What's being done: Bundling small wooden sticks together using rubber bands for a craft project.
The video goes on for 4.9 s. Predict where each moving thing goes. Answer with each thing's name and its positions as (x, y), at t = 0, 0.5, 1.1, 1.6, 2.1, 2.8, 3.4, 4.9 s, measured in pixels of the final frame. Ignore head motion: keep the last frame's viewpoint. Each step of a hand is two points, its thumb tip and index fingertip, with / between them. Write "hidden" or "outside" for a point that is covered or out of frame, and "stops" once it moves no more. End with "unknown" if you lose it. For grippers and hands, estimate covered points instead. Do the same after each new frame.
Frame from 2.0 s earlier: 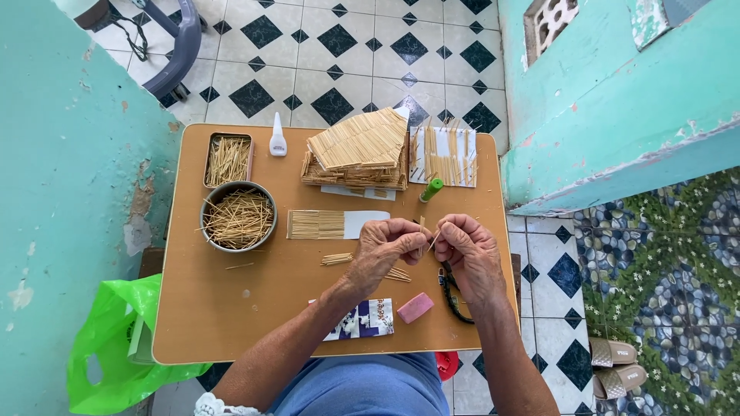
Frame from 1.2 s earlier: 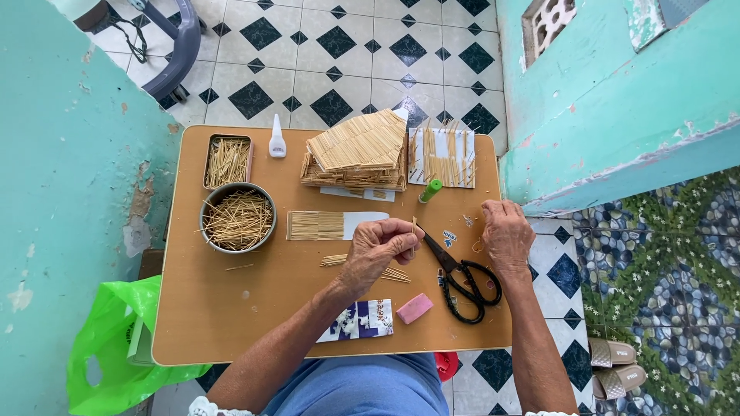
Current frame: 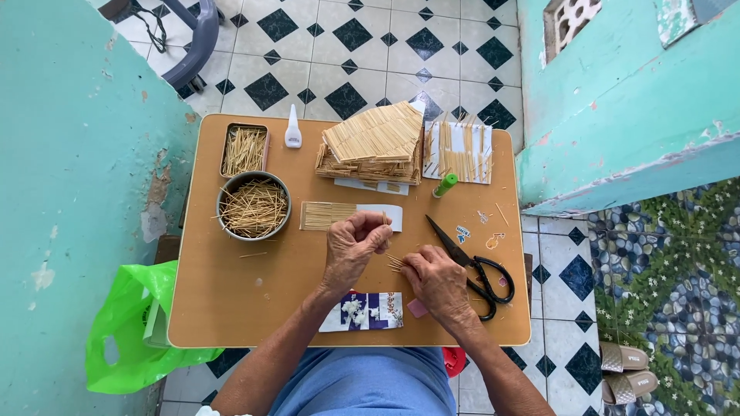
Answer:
small bundle of wooden sticks: (385, 221) (391, 225) (394, 226) (414, 233) (426, 233) (430, 232) (442, 231) (482, 190)
pink rectangular block: (416, 309) (416, 309) (416, 309) (416, 309) (416, 309) (416, 309) (416, 309) (548, 185)
left hand: (392, 227)/(391, 223) (400, 231)/(399, 228) (402, 233)/(401, 231) (421, 242)/(418, 239) (430, 237)/(429, 241) (434, 239)/(437, 238) (444, 241)/(445, 240) (476, 189)/(472, 150)
right hand: (402, 266)/(409, 264) (409, 262)/(416, 264) (414, 261)/(418, 258) (423, 244)/(430, 237) (438, 235)/(435, 234) (430, 232)/(433, 228) (442, 231)/(448, 234) (539, 181)/(555, 190)

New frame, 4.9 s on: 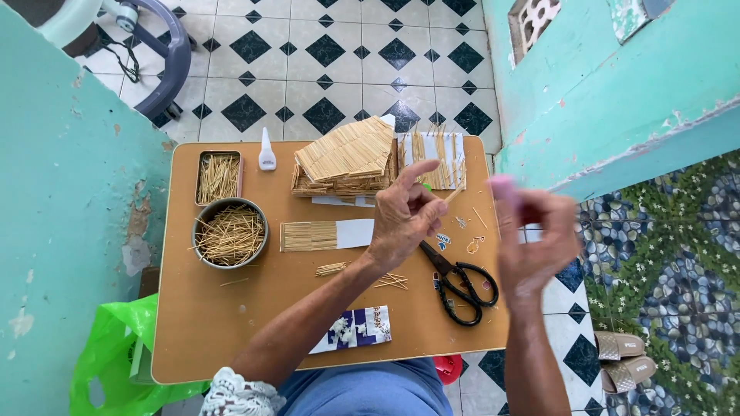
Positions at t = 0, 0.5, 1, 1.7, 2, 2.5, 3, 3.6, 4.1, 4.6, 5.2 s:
small bundle of wooden sticks: (449, 200) (464, 214) (461, 259) (462, 236) (454, 225) (458, 232) (442, 220) (437, 215) (437, 225) (413, 214) (413, 216)
pink rectangular block: (504, 194) (493, 190) (467, 240) (476, 229) (465, 232) (505, 202) (467, 227) (480, 199) (472, 197) (433, 212) (470, 196)
left hand: (443, 200)/(435, 163) (455, 217)/(437, 162) (456, 263)/(469, 226) (463, 236)/(462, 235) (451, 226)/(452, 228) (448, 238)/(450, 241) (432, 231)/(436, 234) (426, 224)/(432, 229) (425, 226)/(431, 237) (407, 215)/(416, 221) (404, 227)/(411, 231)
right hand: (500, 188)/(517, 195) (485, 188)/(498, 193) (468, 264)/(459, 252) (468, 226)/(465, 225) (457, 235)/(468, 221) (500, 197)/(504, 193) (467, 221)/(468, 217) (476, 196)/(490, 195) (466, 197)/(473, 197) (440, 221)/(447, 214) (469, 194)/(463, 184)

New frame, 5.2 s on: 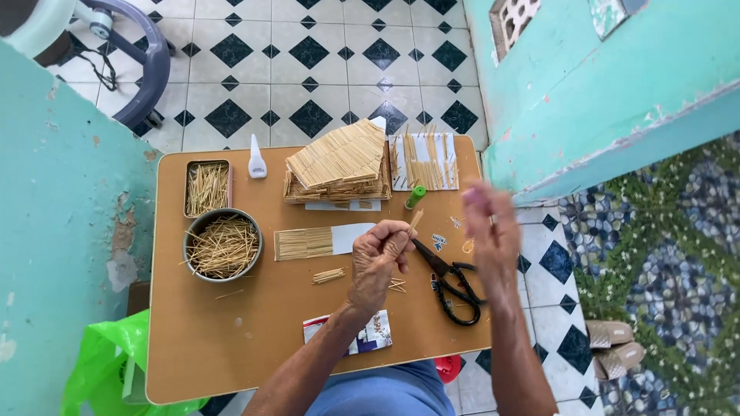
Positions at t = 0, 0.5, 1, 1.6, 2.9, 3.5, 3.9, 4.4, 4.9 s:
small bundle of wooden sticks: (415, 221) (419, 236) (436, 245) (432, 232) (443, 225) (434, 230) (433, 222) (414, 213) (420, 230)
pink rectangular block: (473, 200) (431, 225) (448, 241) (445, 229) (461, 220) (452, 244) (447, 211) (457, 200) (461, 197)
left hand: (406, 231)/(414, 235) (422, 236)/(417, 224) (435, 252)/(433, 255) (431, 236)/(433, 238) (432, 232)/(436, 237) (436, 233)/(439, 233) (433, 227)/(437, 232) (405, 225)/(412, 230) (410, 240)/(415, 247)
right hand: (472, 198)/(464, 188) (425, 234)/(422, 231) (444, 250)/(454, 255) (451, 236)/(454, 224) (470, 214)/(456, 194) (439, 223)/(440, 226) (444, 201)/(442, 195) (461, 198)/(458, 195) (465, 195)/(469, 186)

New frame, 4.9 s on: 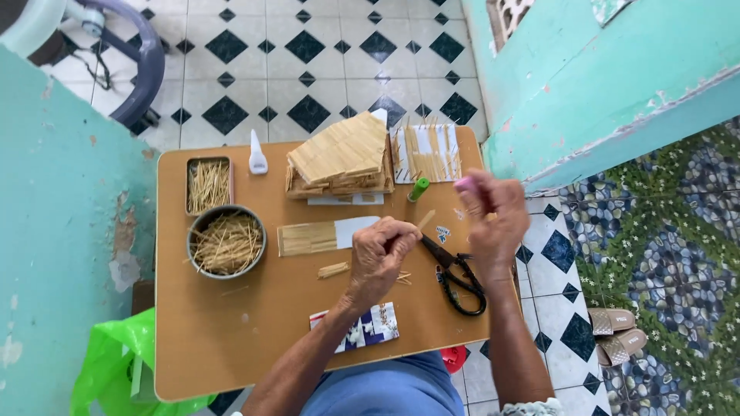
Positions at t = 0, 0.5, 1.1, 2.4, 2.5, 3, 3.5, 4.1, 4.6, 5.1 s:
small bundle of wooden sticks: (424, 221) (403, 223) (415, 240) (415, 244) (417, 242) (410, 235) (407, 227) (443, 229) (452, 236) (457, 237)
pink rectangular block: (465, 186) (417, 307) stops
black scissors: (446, 261) (446, 261) (446, 261) (446, 261) (446, 261) (446, 261) (450, 258) (491, 258) stops
left hand: (415, 231)/(420, 238) (398, 238)/(402, 238) (410, 244)/(416, 242) (419, 253)/(421, 249) (418, 250)/(422, 245) (411, 242)/(410, 238) (410, 233)/(408, 227) (446, 240)/(446, 231) (455, 241)/(455, 233) (459, 246)/(460, 237)
right hand: (468, 184)/(471, 174) (412, 308)/(413, 286) (416, 241)/(414, 238) (417, 241)/(415, 245) (419, 238)/(417, 239) (446, 267)/(451, 256) (479, 291)/(475, 259) (494, 299)/(483, 266) (495, 304)/(486, 262) (497, 307)/(489, 264)

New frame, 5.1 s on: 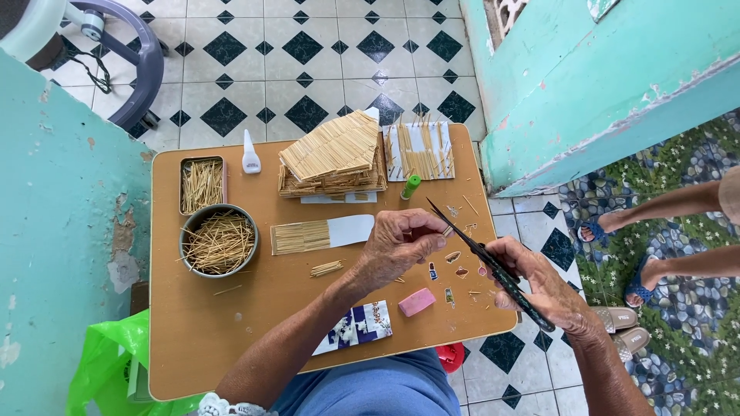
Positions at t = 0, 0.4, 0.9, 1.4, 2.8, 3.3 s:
small bundle of wooden sticks: (445, 232) (450, 232) (444, 230) (462, 231) hidden (336, 227)
black scissors: (478, 251) (481, 250) (474, 249) (476, 253) (403, 231) (428, 245)
left hand: (447, 241)/(449, 232) (451, 240)/(454, 232) (446, 234)/(445, 229) (455, 233)/(462, 234) (409, 250)/(411, 247) (340, 233)/(342, 230)
right hand: (487, 302)/(481, 259) (487, 302)/(483, 259) (471, 296)/(476, 255) (474, 290)/(478, 278) (417, 255)/(417, 230) (442, 272)/(449, 252)

